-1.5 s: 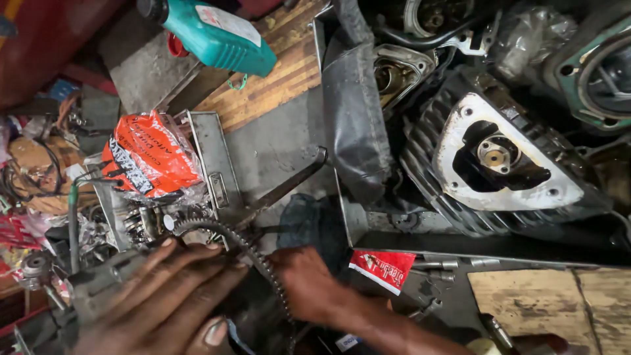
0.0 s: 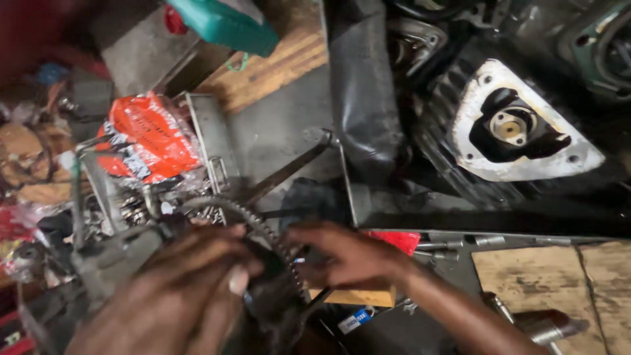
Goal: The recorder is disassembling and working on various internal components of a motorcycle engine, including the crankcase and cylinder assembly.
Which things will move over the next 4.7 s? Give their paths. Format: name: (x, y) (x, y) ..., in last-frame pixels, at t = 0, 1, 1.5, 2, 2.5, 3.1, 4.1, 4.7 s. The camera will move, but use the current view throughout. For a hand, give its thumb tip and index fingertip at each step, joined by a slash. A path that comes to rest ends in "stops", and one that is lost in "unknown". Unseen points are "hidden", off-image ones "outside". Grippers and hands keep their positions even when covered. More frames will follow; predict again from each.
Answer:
grey metal engine crankcase: (163, 291) (162, 300) (168, 301) (171, 301) (167, 305) (175, 349) outside outside
mallet with red tips: (547, 329) (547, 329) (547, 329) (547, 329) (547, 329) (547, 329) outside (252, 279)
left hand: (239, 286)/(246, 266) (256, 288)/(248, 278) (259, 286)/(254, 268) (257, 283)/(255, 269) (256, 291)/(250, 282) (241, 278)/(225, 272) (87, 336)/(98, 303) (130, 296)/(142, 263)
right hand: (301, 279)/(281, 252) (273, 228)/(283, 251) (276, 227)/(287, 253) (273, 236)/(279, 243) (278, 247)/(277, 249) (468, 332)/(417, 308) outside outside

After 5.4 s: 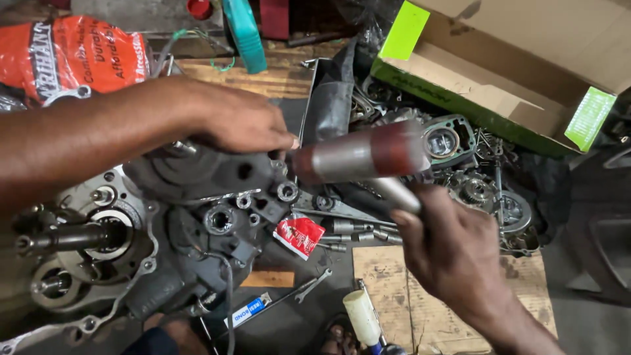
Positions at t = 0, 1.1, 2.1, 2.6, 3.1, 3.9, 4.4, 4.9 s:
grey metal engine crankcase: (153, 222) (151, 225) (151, 222) (164, 234) (170, 233) (165, 238) (166, 235) (48, 284)
mallet with red tips: (370, 173) (349, 184) (350, 174) (317, 166) (294, 164) (300, 164) (405, 216) (368, 287)
left hand: (294, 146)/(273, 147) (287, 150)/(273, 159) (279, 145)/(270, 151) (283, 125)/(268, 128) (252, 111)/(235, 110) (241, 117)/(232, 112) (248, 108)/(227, 108) outside
right hand: (399, 210)/(410, 199) (405, 208)/(426, 204) (394, 215)/(428, 215) (362, 214)/(379, 194) (341, 185)/(364, 182) (346, 197)/(367, 192) (409, 244)/(407, 239) (392, 307)/(396, 303)

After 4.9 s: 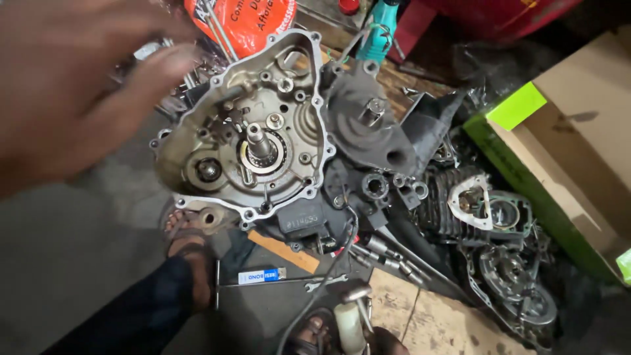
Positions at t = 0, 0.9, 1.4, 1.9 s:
grey metal engine crankcase: (291, 153) (233, 118) (240, 97) (244, 96)
mallet with red tips: (357, 299) (308, 260) stops
left hand: (200, 84)/(207, 40) (131, 102)/(158, 64) (122, 83)/(130, 37) (126, 86)/(120, 22)
right hand: (373, 326)/(377, 325) (395, 141)/(384, 121) (418, 150)/(400, 149) (385, 164)/(392, 156)

